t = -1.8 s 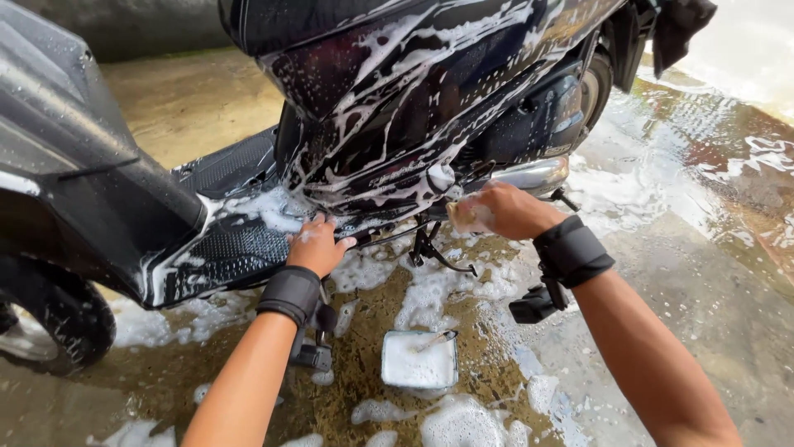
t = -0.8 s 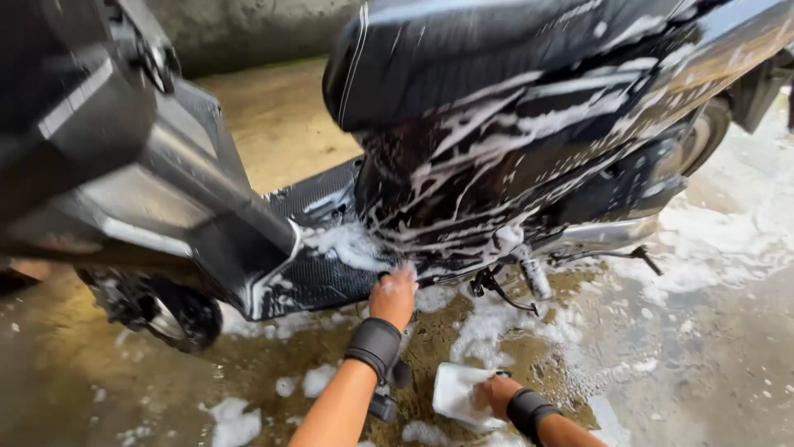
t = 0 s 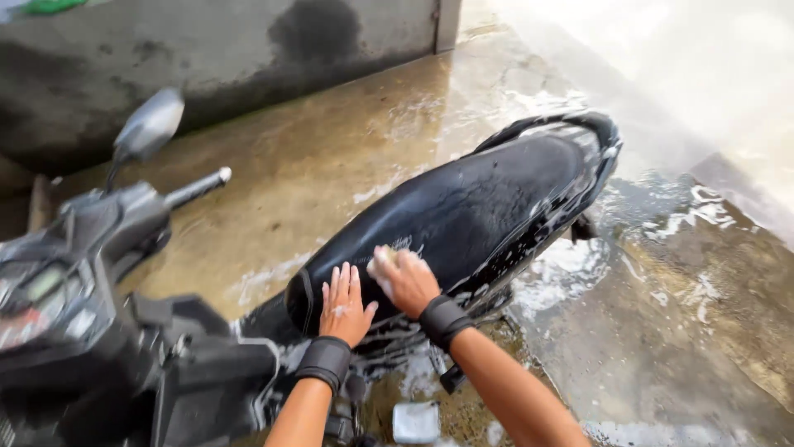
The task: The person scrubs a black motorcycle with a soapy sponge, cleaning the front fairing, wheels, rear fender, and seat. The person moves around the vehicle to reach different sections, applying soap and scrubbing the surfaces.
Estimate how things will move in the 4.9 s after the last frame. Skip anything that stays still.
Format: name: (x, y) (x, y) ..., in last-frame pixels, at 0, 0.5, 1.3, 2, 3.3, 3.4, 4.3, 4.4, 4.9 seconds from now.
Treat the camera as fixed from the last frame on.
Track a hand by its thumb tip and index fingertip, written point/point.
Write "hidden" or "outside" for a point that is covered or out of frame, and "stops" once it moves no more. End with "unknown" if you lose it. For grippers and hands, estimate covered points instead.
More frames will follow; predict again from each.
soapy yellow sponge: (383, 263) (535, 168) (520, 132) (548, 185) (356, 301) (373, 294) (279, 317) (289, 331) (382, 308)
left hand: (372, 304)/(352, 268) (425, 272)/(390, 226) (432, 275)/(389, 223) (434, 273)/(391, 222) (319, 303)/(313, 269) (315, 308)/(303, 275) (270, 372)/(258, 348) (270, 373)/(259, 350) (292, 340)/(277, 309)
right hand: (374, 275)/(376, 250) (538, 176)/(539, 162) (522, 140)/(514, 129) (546, 189)/(544, 181) (368, 315)/(359, 292) (387, 302)/(373, 283) (286, 327)/(271, 311) (298, 342)/(280, 328) (396, 316)/(375, 302)

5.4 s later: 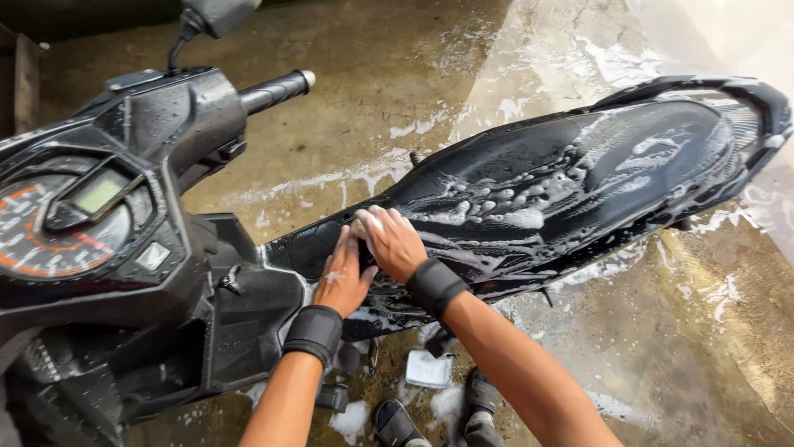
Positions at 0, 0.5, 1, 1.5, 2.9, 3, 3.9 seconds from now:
soapy yellow sponge: (363, 226) (492, 149) (538, 159) (508, 134) (679, 133) (713, 126) (696, 109)
left hand: (372, 270)/(351, 233) (421, 242)/(403, 202) (513, 238)/(460, 183) (514, 241)/(459, 186) (489, 242)/(441, 189) stops
right hand: (369, 238)/(359, 210) (501, 154)/(498, 141) (531, 173)/(535, 163) (513, 142)/(515, 139) (684, 150)/(679, 132) (713, 131)/(702, 128) (689, 121)/(683, 107)

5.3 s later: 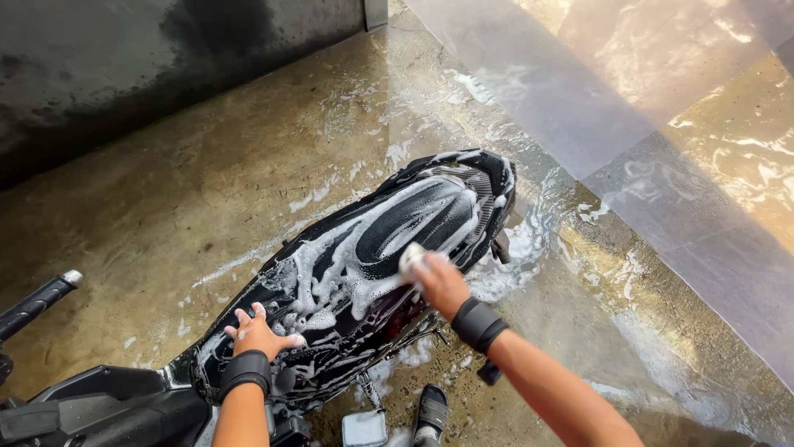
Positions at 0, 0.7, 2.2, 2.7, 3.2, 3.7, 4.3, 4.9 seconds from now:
soapy yellow sponge: (413, 261) (470, 189) (427, 176) (405, 175) (457, 168) (499, 182) (466, 254) (405, 318)
right hand: (414, 277)/(412, 265) (475, 197)/(472, 191) (429, 178)/(430, 178) (403, 178)/(401, 182) (457, 171)/(462, 166) (498, 191)/(507, 190) (465, 261)/(470, 259) (401, 328)/(404, 324)

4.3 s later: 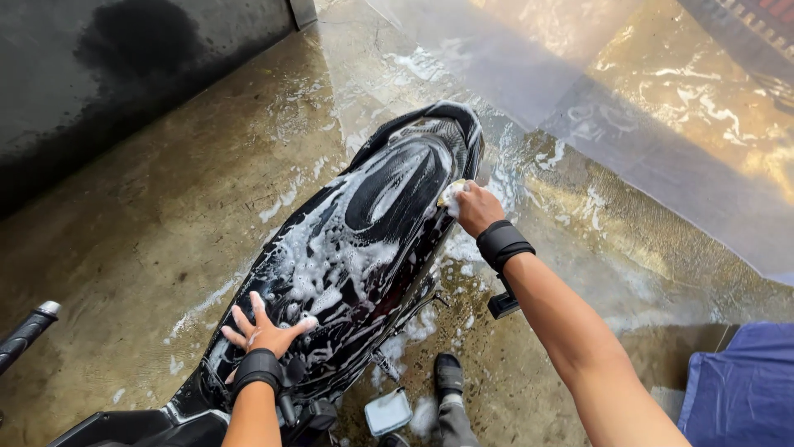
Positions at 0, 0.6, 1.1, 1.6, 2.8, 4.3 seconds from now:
soapy yellow sponge: (453, 197) (408, 277) (421, 260) (375, 324) (382, 316) (449, 162)
left hand: (317, 323)/(254, 293) (319, 322)/(249, 291) (318, 321)/(247, 290) (319, 322)/(248, 293) (313, 322)/(255, 299) (317, 318)/(267, 315)
right hand: (454, 204)/(458, 202) (407, 287)/(409, 283) (417, 270)/(418, 261) (377, 322)/(377, 318) (384, 317)/(373, 313) (452, 171)/(455, 154)

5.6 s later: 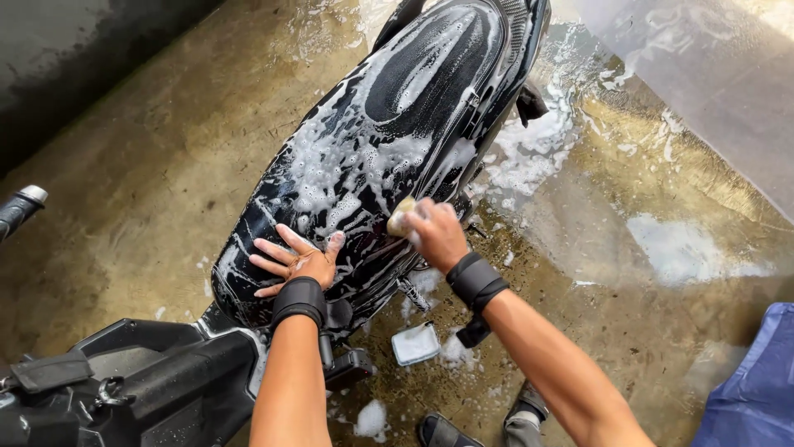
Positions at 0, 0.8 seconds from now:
soapy yellow sponge: (403, 220) (361, 243)
right hand: (404, 224)/(409, 220) (367, 251)/(357, 243)

